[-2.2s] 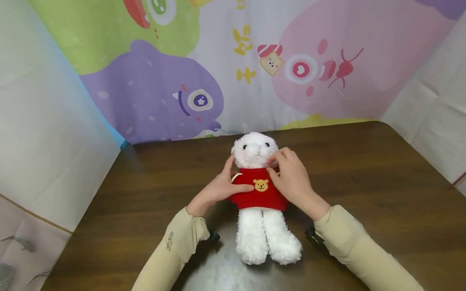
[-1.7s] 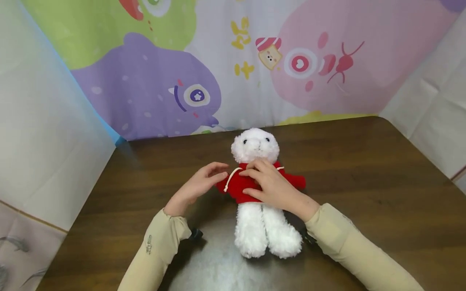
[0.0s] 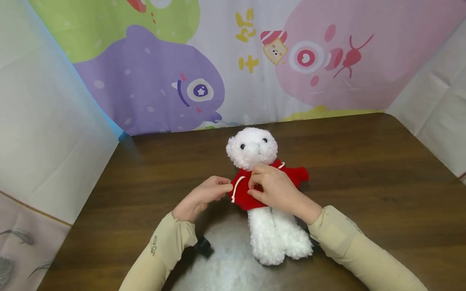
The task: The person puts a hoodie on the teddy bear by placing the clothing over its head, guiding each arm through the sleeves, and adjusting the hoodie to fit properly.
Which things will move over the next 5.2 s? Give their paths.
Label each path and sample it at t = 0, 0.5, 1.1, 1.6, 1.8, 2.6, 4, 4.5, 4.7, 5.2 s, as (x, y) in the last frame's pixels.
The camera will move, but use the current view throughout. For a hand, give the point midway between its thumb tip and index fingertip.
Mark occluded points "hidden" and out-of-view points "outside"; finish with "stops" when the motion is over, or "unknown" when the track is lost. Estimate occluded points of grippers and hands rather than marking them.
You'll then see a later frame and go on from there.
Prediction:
red toy hoodie: (246, 189) (245, 190) (247, 185) (249, 184) (249, 183) (250, 182) (255, 192) (257, 188) (256, 187) (252, 188)
left hand: (230, 188) (226, 184) (237, 189) (236, 187) (232, 182) (225, 180) (232, 180) (231, 180) (230, 179) (234, 177)
right hand: (247, 190) (250, 191) (247, 191) (250, 190) (253, 186) (255, 185) (239, 176) (247, 172) (248, 171) (241, 183)

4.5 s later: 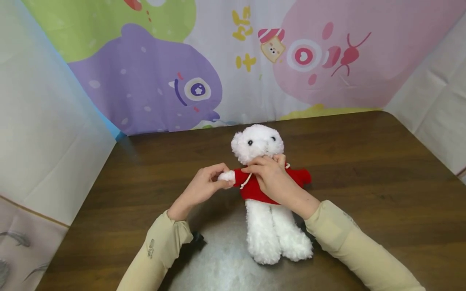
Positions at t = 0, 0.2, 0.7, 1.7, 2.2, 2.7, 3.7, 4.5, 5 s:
white teddy bear: (265, 202) (262, 202) (258, 203) (254, 200) (254, 200) (254, 197) (251, 197) (247, 195) (249, 202)
red toy hoodie: (255, 188) (254, 186) (250, 187) (255, 180) (262, 181) (267, 175) (265, 176) (258, 175) (262, 179)
left hand: (229, 179) (228, 178) (232, 177) (225, 176) (255, 173) (264, 171) (261, 171) (251, 173) (261, 171)
right hand: (245, 171) (246, 171) (239, 182) (284, 168) (278, 163) (277, 161) (270, 168) (277, 164) (273, 166)

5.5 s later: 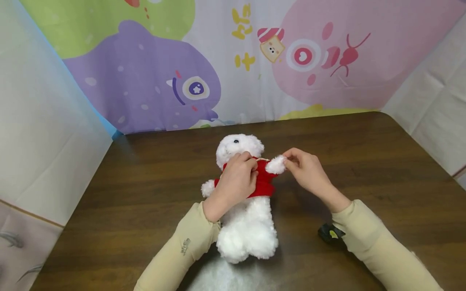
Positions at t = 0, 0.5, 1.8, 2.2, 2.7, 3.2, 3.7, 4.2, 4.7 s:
white teddy bear: (249, 200) (252, 203) (255, 205) (255, 202) (256, 202) (259, 202) (258, 199) stops
left hand: (253, 170) (267, 166) (264, 171) (255, 170) (242, 173) (237, 175) (236, 171) (228, 168) (229, 200)
right hand: (278, 160) (278, 163) (271, 167) (276, 171) (267, 173) (274, 175) (270, 170) (274, 170) (278, 192)

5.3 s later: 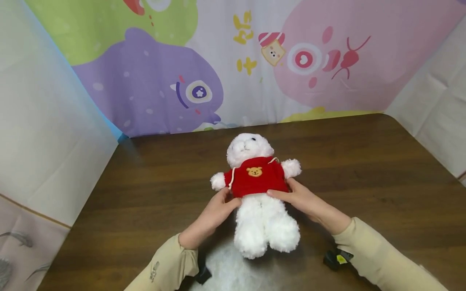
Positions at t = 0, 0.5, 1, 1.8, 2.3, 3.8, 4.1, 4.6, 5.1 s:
white teddy bear: (258, 195) (254, 182) (258, 181) (255, 185) (256, 195) (258, 202) (261, 200) (260, 189) (260, 186)
left hand: (238, 192) (236, 187) (237, 195) (236, 190) (237, 190) (234, 193) (235, 191) (237, 182) (238, 179)

